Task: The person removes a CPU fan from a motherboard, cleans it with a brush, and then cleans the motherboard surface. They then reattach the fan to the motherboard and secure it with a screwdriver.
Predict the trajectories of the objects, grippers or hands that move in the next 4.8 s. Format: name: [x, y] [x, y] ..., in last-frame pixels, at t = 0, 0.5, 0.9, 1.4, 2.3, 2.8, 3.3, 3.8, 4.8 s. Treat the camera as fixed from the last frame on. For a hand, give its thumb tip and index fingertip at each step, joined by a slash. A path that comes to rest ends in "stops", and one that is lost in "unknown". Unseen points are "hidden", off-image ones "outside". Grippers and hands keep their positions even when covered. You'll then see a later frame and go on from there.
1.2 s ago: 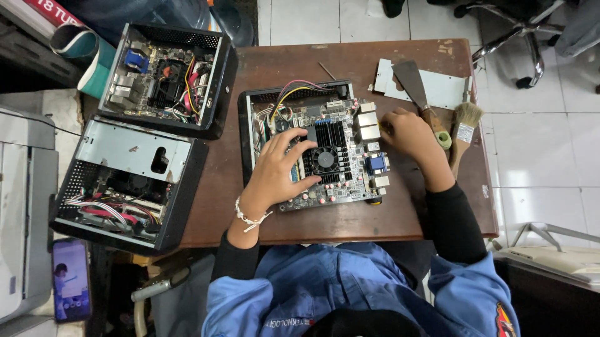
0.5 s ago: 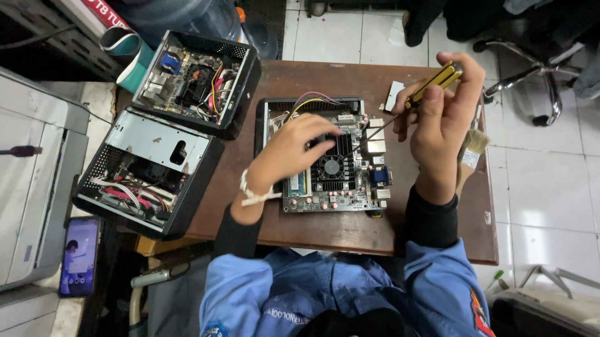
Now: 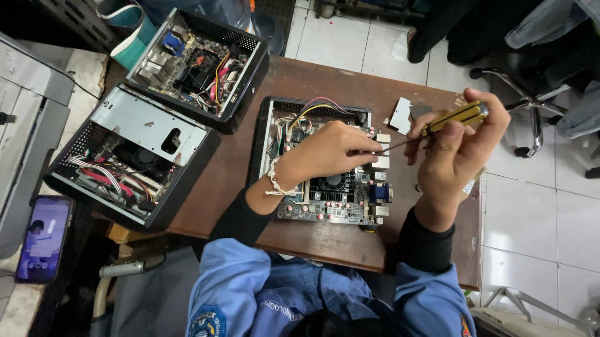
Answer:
yellow and black screwdriver: [433, 127] [431, 128] [427, 129] [388, 124] [370, 128] [362, 132] [395, 114] [389, 135] [380, 146]
left hand: [376, 160]/[383, 151] [375, 159]/[380, 152] [374, 160]/[379, 156] [368, 162]/[338, 161] [367, 158]/[360, 165] [363, 156]/[370, 154] [376, 144]/[383, 150] [379, 154]/[376, 143] [366, 138]/[386, 145]
right hand: [456, 122]/[463, 101] [455, 118]/[463, 99] [446, 122]/[459, 99] [369, 118]/[399, 114] [369, 125]/[365, 113] [369, 135]/[358, 106] [382, 105]/[412, 60] [379, 106]/[411, 137] [382, 150]/[361, 127]

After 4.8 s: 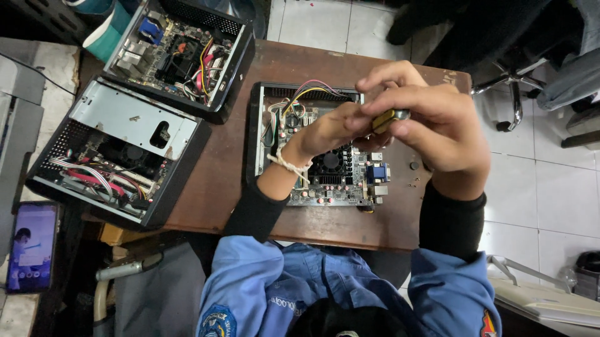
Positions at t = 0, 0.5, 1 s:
yellow and black screwdriver: [382, 123] [397, 91] [359, 122]
left hand: [365, 117]/[385, 122] [376, 114]/[381, 121] [350, 115]/[372, 121]
right hand: [388, 124]/[365, 103] [375, 91]/[396, 93] [362, 128]/[350, 105]

